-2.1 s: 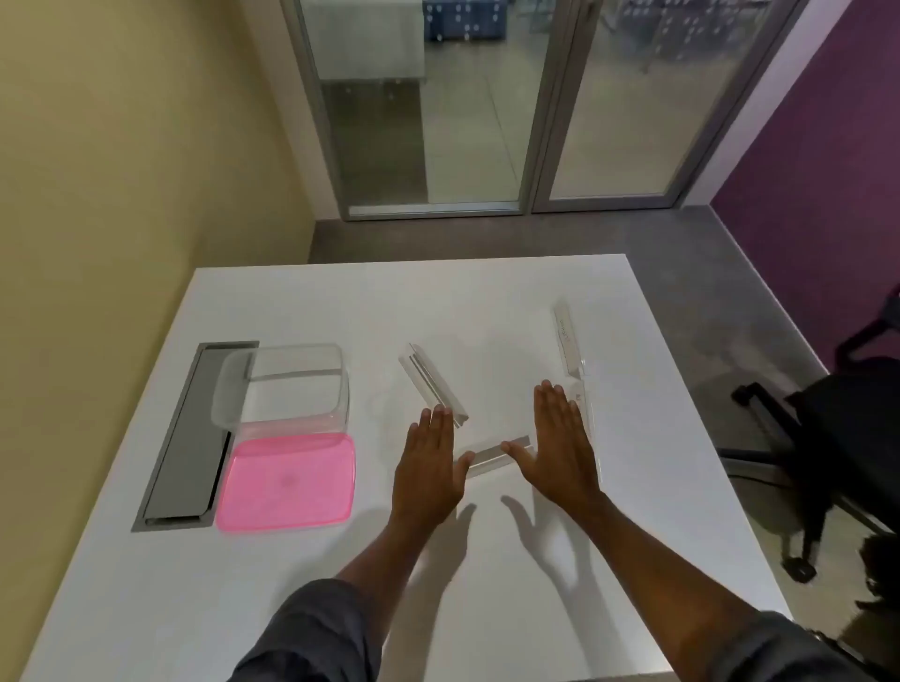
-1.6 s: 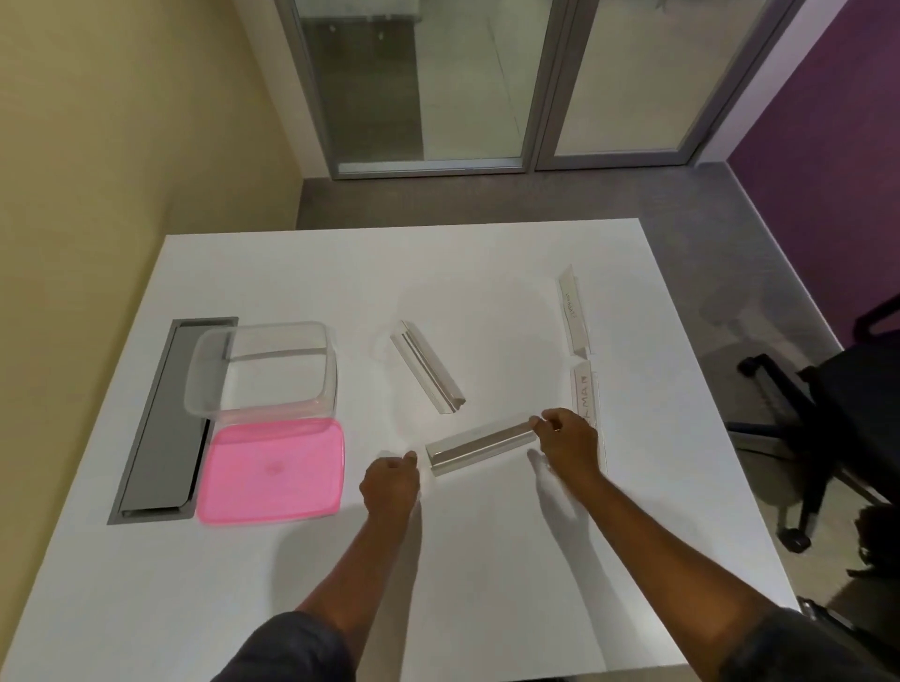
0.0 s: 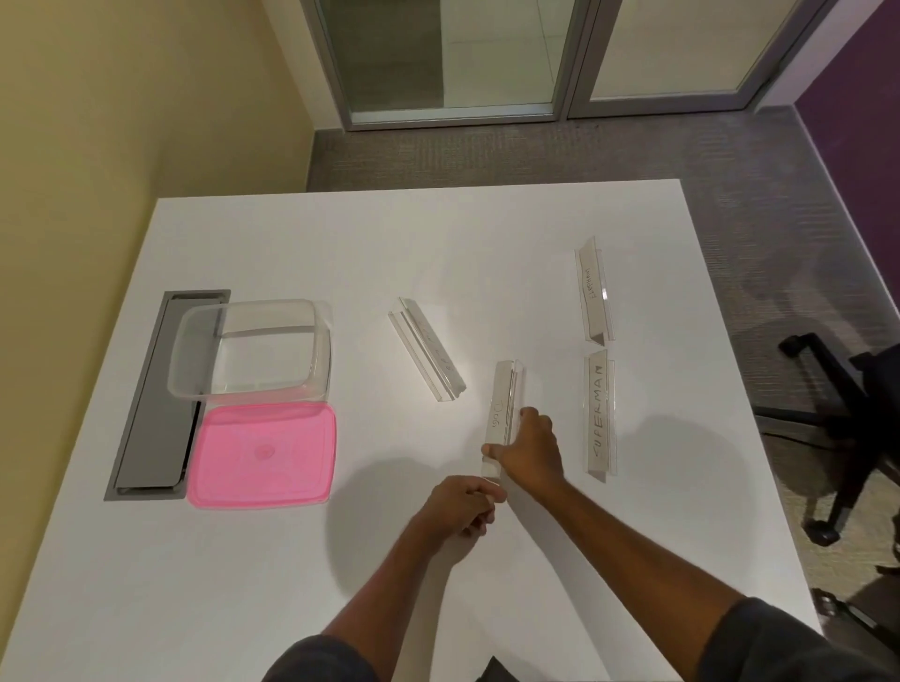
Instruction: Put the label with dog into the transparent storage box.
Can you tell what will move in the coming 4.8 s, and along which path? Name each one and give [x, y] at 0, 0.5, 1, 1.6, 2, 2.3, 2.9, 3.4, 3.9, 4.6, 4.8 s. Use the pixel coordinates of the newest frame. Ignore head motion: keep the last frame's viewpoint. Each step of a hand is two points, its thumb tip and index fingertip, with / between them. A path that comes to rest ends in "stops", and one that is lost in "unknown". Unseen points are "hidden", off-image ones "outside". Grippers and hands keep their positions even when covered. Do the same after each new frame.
clear label holder marked dog: [502, 420] [514, 433] [495, 447] [490, 451] [470, 456] [410, 428] [255, 346] [261, 343] stops
left hand: [484, 498]/[497, 502] [457, 479]/[467, 468] [457, 464]/[457, 422] [437, 479]/[452, 447] [415, 479]/[435, 436] [347, 455]/[371, 411] [170, 361]/[204, 326] [189, 357]/[212, 342] [201, 357]/[224, 334] [296, 322]/[304, 325] [346, 352]/[351, 355]
right hand: [481, 447]/[518, 420] [519, 467]/[529, 438] [539, 471]/[519, 449] [541, 469]/[538, 462] [521, 461]/[513, 456] [462, 430]/[446, 419] [315, 343]/[291, 336] [300, 336]/[292, 330] [307, 340]/[296, 341] [361, 334]/[368, 328] [427, 349]/[428, 350]

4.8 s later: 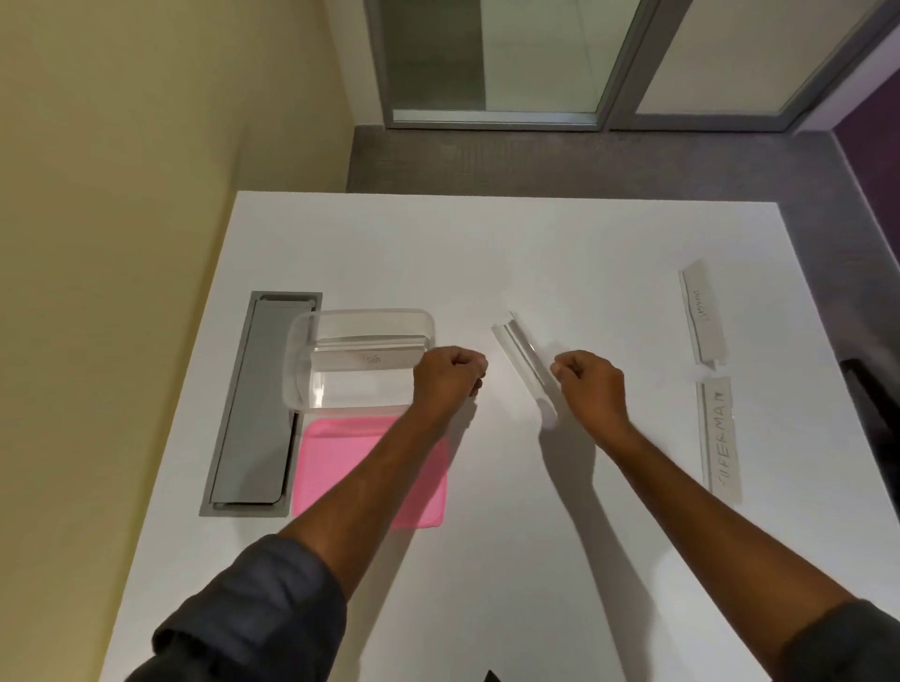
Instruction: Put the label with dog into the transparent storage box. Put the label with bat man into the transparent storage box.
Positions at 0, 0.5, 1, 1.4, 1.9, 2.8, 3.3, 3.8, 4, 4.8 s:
clear label holder marked bat man: [527, 363] [532, 354] [531, 352] [549, 365] [557, 395] [552, 396] [442, 349] [363, 345] [368, 348] [367, 352]
left hand: [483, 370]/[487, 373] [558, 375]/[551, 385] [566, 372]/[538, 370] [540, 379]/[541, 362] [532, 394]/[542, 373] [491, 403]/[507, 379] [365, 365]/[401, 325] [303, 362]/[327, 325] [309, 362]/[331, 329] [316, 360]/[334, 340]
right hand: [561, 369]/[558, 370] [554, 390]/[589, 399] [551, 394]/[581, 401] [600, 393]/[602, 369] [609, 409]/[594, 385] [608, 411]/[594, 377] [503, 358]/[485, 325] [421, 343]/[410, 323] [424, 342]/[414, 331] [411, 344]/[401, 339]

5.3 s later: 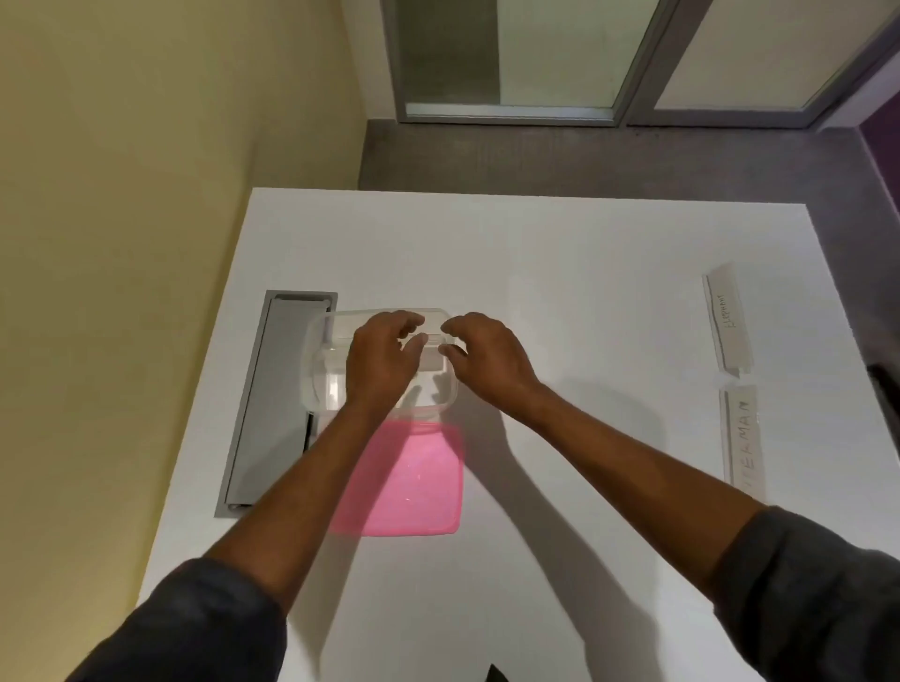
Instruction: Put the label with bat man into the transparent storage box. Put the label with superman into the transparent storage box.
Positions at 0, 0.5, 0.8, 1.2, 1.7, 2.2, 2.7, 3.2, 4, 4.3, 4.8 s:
clear label holder marked superman: [744, 447] [744, 447] [761, 450] [761, 452] [775, 452] [781, 474] [766, 478] [728, 474] [486, 396] [407, 376] [379, 379]
left hand: [420, 336]/[417, 320] [640, 437]/[637, 429] [738, 484]/[731, 470] [768, 495]/[750, 495] [771, 515]/[747, 481] [727, 490]/[739, 463] [705, 479]/[724, 452] [664, 457]/[686, 430] [395, 408]/[436, 371] [325, 392]/[361, 351] [319, 388]/[345, 363]
right hand: [448, 346]/[449, 330] [712, 424]/[714, 419] [773, 473]/[789, 466] [767, 489]/[768, 490] [770, 493]/[771, 491] [835, 504]/[830, 487] [839, 501]/[822, 482] [796, 512]/[779, 466] [563, 408]/[539, 372] [474, 381]/[452, 345] [444, 366]/[432, 360]

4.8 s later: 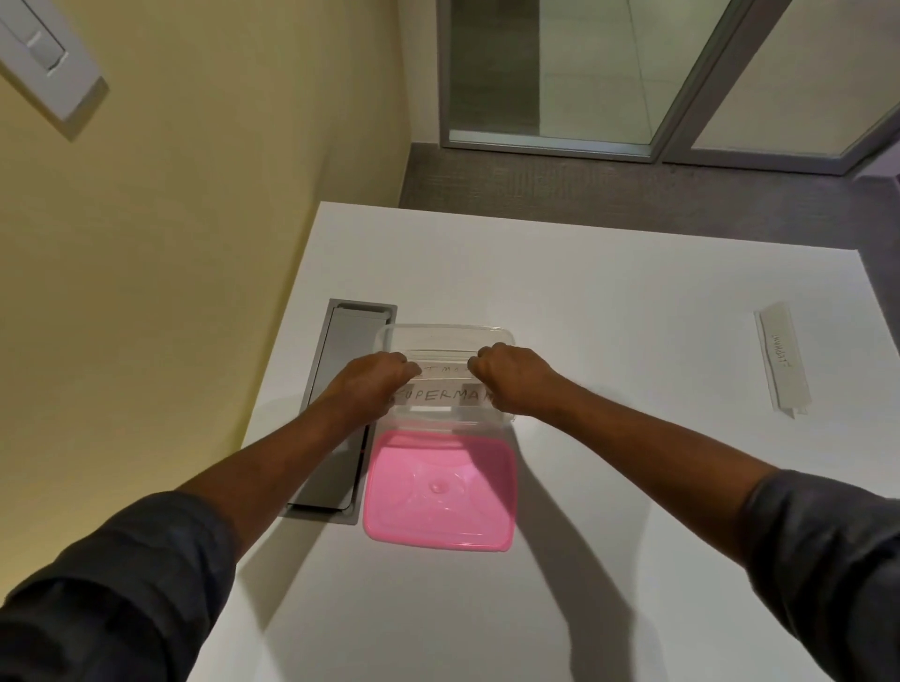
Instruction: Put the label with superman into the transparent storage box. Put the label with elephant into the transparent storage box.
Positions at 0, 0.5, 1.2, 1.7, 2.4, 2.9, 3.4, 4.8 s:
clear label holder marked superman: [443, 391] [441, 403] [442, 411] stops
clear label holder marked elephant: [783, 359] [783, 359] [783, 359] [783, 359] [785, 354] [785, 357] [783, 365] [642, 406]
left hand: [387, 396]/[412, 373] [395, 396]/[411, 384] [439, 375]/[437, 370] [591, 368]/[592, 369] [775, 399]/[781, 402] [800, 392]/[788, 404] [813, 404]/[795, 406] [602, 418]/[618, 385]
right hand: [507, 383]/[494, 377] [494, 396]/[482, 390] [476, 385]/[473, 369] [633, 382]/[633, 367] [814, 398]/[823, 390] [820, 413]/[816, 410] [794, 422]/[791, 417] [705, 435]/[684, 398]

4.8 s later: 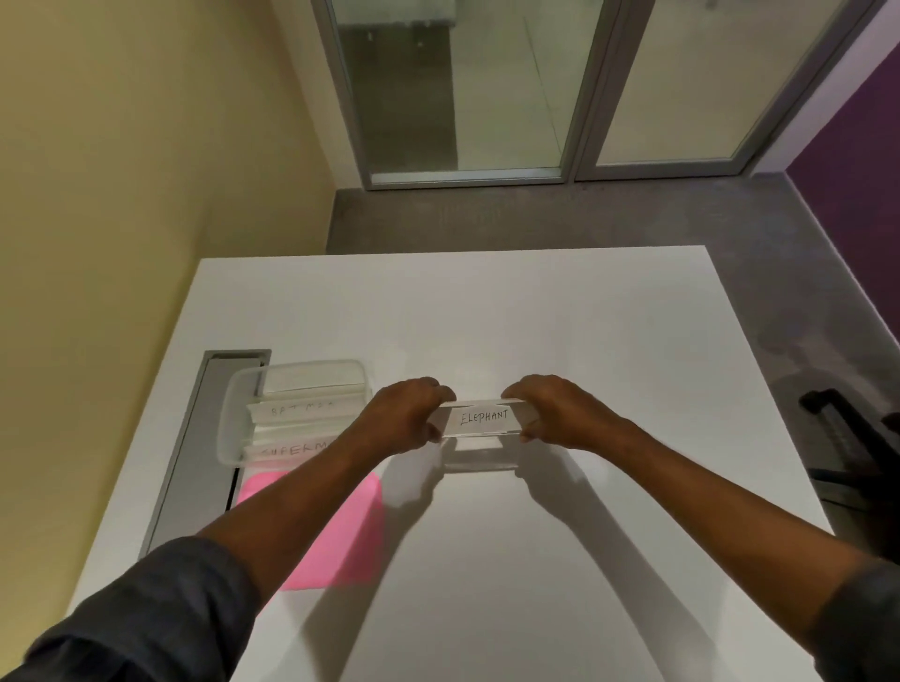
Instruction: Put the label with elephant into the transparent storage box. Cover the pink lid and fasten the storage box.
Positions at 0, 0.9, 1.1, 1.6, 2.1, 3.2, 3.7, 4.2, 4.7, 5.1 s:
clear label holder marked elephant: [482, 418] [292, 416] [295, 429] [301, 441] [302, 442] [302, 442] [302, 442] hidden hidden hidden
pink plastic lid: [308, 529] [308, 529] [308, 529] [308, 529] [308, 529] [301, 540] [289, 528] [271, 458] [289, 414] [297, 413]
left hand: [434, 435]/[450, 401] [234, 434]/[266, 406] [240, 437]/[266, 414] [255, 444]/[275, 422] [232, 407]/[232, 396] [210, 543]/[216, 536] [203, 541]/[209, 534] [168, 464]/[180, 458] [209, 431]/[206, 409] [219, 422]/[218, 405]
right hand: [529, 438]/[511, 405] [335, 431]/[323, 397] [337, 431]/[326, 407] [346, 438]/[336, 423] [318, 417]/[319, 400] [377, 520]/[366, 520] [361, 523]/[347, 503] [336, 453]/[337, 452] [347, 407]/[353, 415] [349, 411]/[364, 419]

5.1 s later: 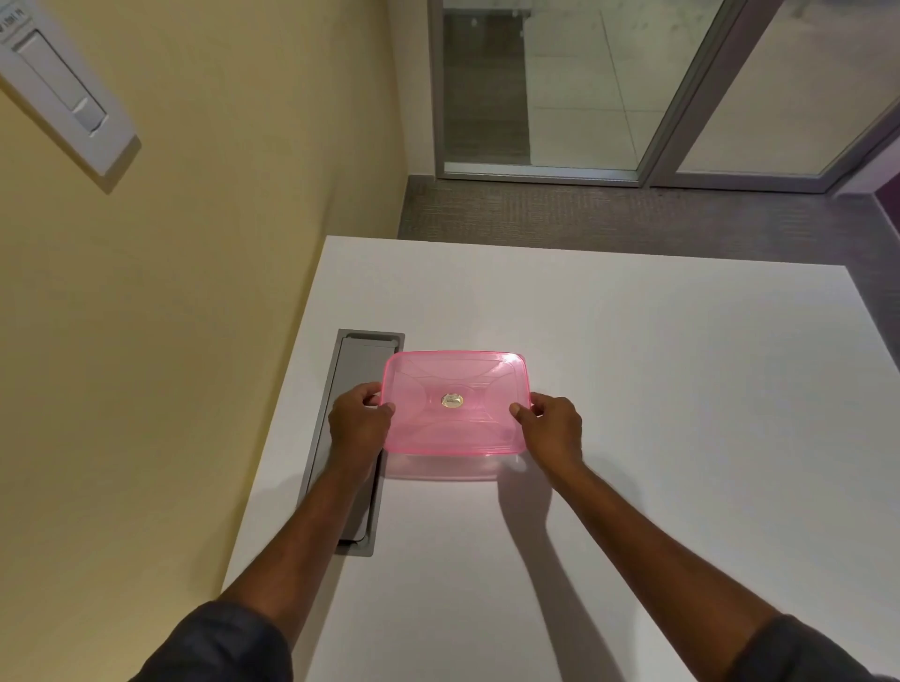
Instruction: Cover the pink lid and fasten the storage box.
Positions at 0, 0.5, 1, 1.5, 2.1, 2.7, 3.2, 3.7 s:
left hand: [388, 404]/[383, 387] [386, 360]/[392, 359] [386, 358]/[389, 365] [396, 354]/[395, 365] [396, 353]/[395, 365] [391, 351]/[389, 371] [390, 347]/[391, 367] [378, 371]/[380, 406]
right hand: [516, 406]/[525, 415] [518, 402]/[527, 412] [520, 402]/[527, 412] [520, 407]/[531, 429] [518, 378]/[528, 396] [513, 327]/[512, 357] [511, 328]/[510, 356] [519, 368]/[532, 401]

